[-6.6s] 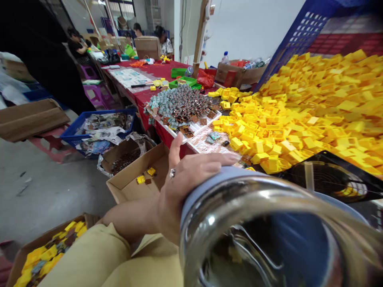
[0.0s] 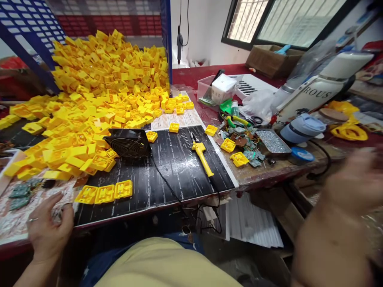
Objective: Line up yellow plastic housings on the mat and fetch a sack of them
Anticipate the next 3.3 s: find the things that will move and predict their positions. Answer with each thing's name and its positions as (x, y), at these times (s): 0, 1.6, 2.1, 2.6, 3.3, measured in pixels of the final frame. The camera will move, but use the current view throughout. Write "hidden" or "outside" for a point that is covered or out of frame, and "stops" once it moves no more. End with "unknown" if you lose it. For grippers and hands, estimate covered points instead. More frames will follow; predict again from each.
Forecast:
yellow plastic housing: (87, 195) (87, 195) (87, 195) (87, 195) outside
yellow plastic housing: (228, 145) (253, 114) (229, 126) hidden hidden

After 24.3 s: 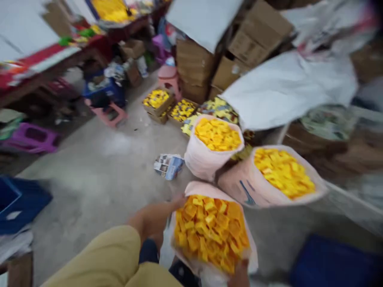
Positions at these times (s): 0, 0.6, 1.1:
sack of yellow housings: hidden (118, 202) (11, 187)

